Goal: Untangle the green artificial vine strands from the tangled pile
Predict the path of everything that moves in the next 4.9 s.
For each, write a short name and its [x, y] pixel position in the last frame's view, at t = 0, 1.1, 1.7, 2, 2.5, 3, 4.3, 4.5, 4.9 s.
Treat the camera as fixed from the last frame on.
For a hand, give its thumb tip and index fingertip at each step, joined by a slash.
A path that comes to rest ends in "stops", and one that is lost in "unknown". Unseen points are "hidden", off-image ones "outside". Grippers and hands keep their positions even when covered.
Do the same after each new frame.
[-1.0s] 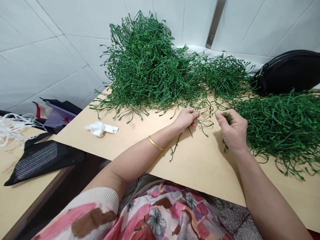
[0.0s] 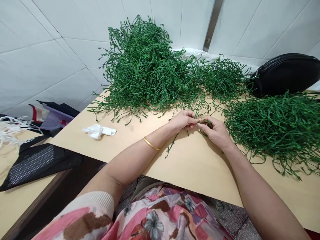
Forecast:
small bunch of green vine strands: [207, 125] [204, 125] [216, 123] [205, 124] [212, 136] [269, 109] hidden hidden hidden
left hand: [200, 121]/[194, 120] [201, 119]/[193, 120] [199, 115]/[192, 118] [201, 116]/[194, 119] [197, 113]/[193, 117] [197, 113]/[200, 111] [199, 120]/[199, 119] [199, 121]/[197, 119] [201, 126]/[200, 124]
right hand: [199, 124]/[201, 126] [201, 125]/[201, 128] [208, 119]/[215, 124] [198, 124]/[200, 127] [206, 132]/[211, 142] [253, 108]/[248, 104] [214, 117]/[209, 112] [216, 117]/[212, 113] [214, 116]/[210, 115]

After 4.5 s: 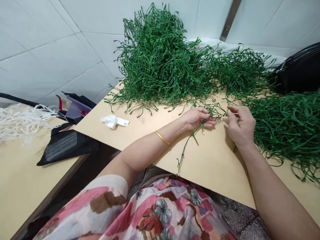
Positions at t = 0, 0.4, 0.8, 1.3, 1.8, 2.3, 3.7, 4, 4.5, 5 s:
left hand: [209, 118]/[208, 116] [211, 123]/[210, 121] [214, 123]/[210, 124] [204, 123]/[206, 121] [211, 117]/[210, 113] [208, 120]/[210, 122] [213, 121]/[209, 125] [210, 118]/[210, 120] [210, 123]/[210, 126] [213, 123]/[208, 126]
right hand: [228, 115]/[224, 110] [227, 114]/[221, 112] [229, 113]/[221, 110] [219, 119]/[215, 120] [219, 119]/[218, 120] [217, 118]/[215, 118] [230, 108]/[228, 115] [222, 111]/[224, 114] [214, 121]/[211, 120] [216, 117]/[215, 120]

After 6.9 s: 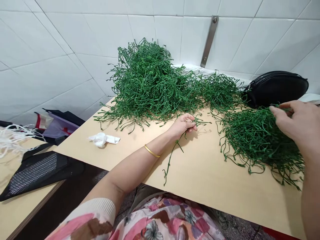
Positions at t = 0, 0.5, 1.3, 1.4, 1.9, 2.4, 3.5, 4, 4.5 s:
long tangled green vine sprig: [184, 134] [183, 135] [183, 139] [183, 138] [184, 139] [183, 139] [185, 141] stops
left hand: [197, 124]/[194, 120] [198, 126]/[196, 125] [200, 131]/[197, 132] [200, 131]/[197, 131] [200, 132]/[197, 133] [200, 133]/[199, 134] [198, 134]/[198, 133] [199, 131]/[200, 131] [204, 133]/[200, 135]

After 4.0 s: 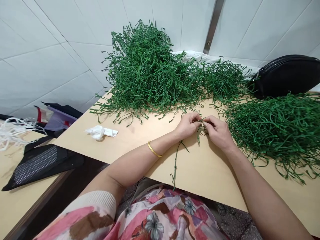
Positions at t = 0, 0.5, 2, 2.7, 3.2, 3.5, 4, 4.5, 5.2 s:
small bunch of green vine strands: hidden hidden hidden [225, 127] [205, 126] [209, 128] [208, 130] [219, 130] [212, 125]
left hand: [200, 124]/[201, 123] [205, 126]/[200, 128] [206, 125]/[203, 126] [201, 122]/[199, 124] [201, 123]/[203, 125] [203, 123]/[203, 127] [202, 127]/[201, 131] [204, 126]/[206, 129] [199, 125]/[200, 123]
right hand: [204, 123]/[201, 125] [203, 126]/[204, 126] [205, 120]/[207, 126] [225, 116]/[223, 118] [203, 123]/[198, 116] [204, 123]/[201, 116] [203, 123]/[203, 127] [218, 116]/[216, 124] [201, 123]/[198, 124]

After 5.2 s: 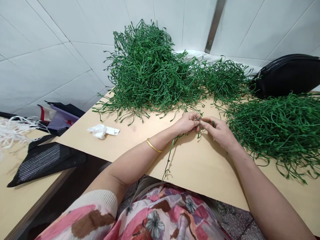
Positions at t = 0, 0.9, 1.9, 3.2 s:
long tangled green vine sprig: [184, 134] [189, 134] [185, 132] [193, 134]
small bunch of green vine strands: [213, 125] [213, 126] [208, 123] [214, 132]
left hand: [200, 124]/[201, 122] [201, 125]/[200, 126] [207, 128]/[201, 130] [208, 118]/[209, 122]
right hand: [202, 123]/[199, 124] [204, 127]/[201, 124] [204, 123]/[205, 130] [206, 119]/[209, 122]

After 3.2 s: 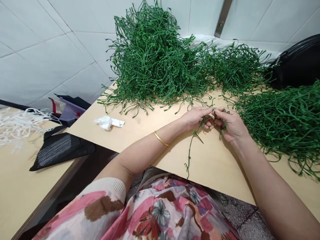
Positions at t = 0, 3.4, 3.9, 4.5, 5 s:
short green vine piece: hidden hidden [204, 57] [193, 77] [206, 138]
right hand: [214, 111]/[217, 114] [219, 105]/[221, 112] [220, 81]/[224, 72] [221, 98]/[219, 98] [213, 108]/[209, 109]

